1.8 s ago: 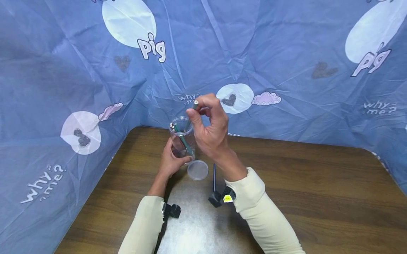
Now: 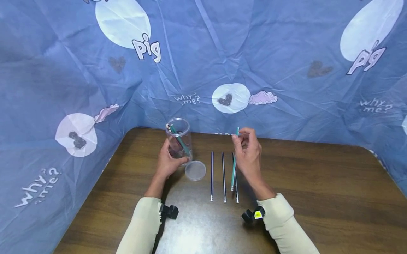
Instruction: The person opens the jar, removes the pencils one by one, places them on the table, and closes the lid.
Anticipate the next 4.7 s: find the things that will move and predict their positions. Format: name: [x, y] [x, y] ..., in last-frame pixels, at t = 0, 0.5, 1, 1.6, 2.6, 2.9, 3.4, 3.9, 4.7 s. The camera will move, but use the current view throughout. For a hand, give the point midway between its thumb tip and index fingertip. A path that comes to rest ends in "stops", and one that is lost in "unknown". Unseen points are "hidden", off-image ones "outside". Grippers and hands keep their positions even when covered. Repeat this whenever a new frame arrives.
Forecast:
green pencil: [235, 160] [245, 168] [247, 175] [247, 177] [247, 178] [247, 178] [247, 178] [247, 178] hidden
right hand: [233, 134] [241, 142] [240, 148] [240, 153] [240, 156] [240, 155] [240, 155] [240, 153] [215, 153]

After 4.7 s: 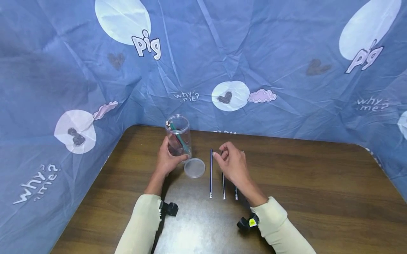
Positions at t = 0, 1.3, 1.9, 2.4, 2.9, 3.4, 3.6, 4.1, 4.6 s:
green pencil: hidden hidden hidden hidden [180, 139] [180, 139] [180, 134] [179, 123] [178, 118]
right hand: [215, 150] [181, 121] [174, 121] [173, 127] [174, 127] [173, 124] [173, 118] [175, 106] [176, 102]

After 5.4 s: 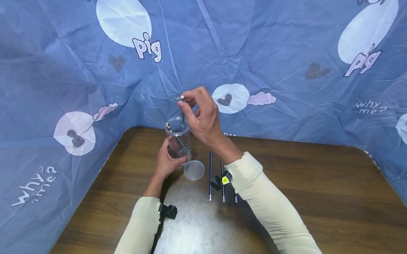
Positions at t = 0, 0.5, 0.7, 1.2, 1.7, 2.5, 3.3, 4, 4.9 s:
green pencil: [182, 115] [197, 107] [205, 107] [218, 118] [220, 141] [237, 149] [265, 166] [259, 177] [258, 180]
right hand: [180, 102] [196, 96] [207, 97] [221, 104] [224, 125] [244, 125] [256, 138] [251, 155] [250, 156]

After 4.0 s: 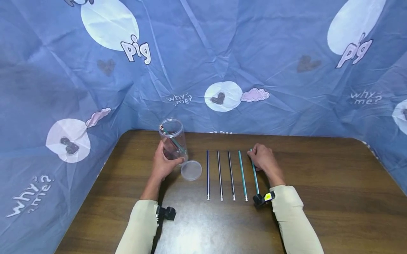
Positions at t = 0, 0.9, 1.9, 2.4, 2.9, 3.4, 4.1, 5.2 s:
green pencil: [255, 174] [252, 176] [252, 176] [252, 177] [239, 173] stops
right hand: [247, 152] [246, 153] [247, 151] [248, 150] [247, 144] [232, 142] [215, 145] [194, 140]

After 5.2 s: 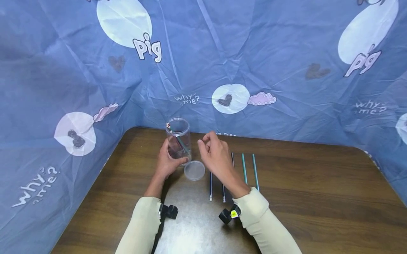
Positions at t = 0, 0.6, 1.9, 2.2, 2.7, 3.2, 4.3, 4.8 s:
right hand: [200, 140] [186, 127] [171, 128] [172, 129] [176, 125] [178, 122] [180, 125] [178, 126]

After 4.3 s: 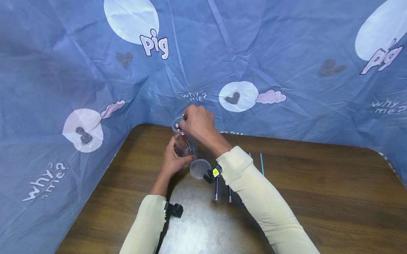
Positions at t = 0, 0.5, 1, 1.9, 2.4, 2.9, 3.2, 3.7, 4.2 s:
green pencil: [188, 137] [187, 135] [187, 131] [188, 112] [192, 106] [202, 106] [203, 112] [213, 126] [228, 137]
right hand: [186, 123] [184, 124] [188, 115] [190, 100] [194, 96] [204, 94] [205, 94] [213, 105] [231, 113]

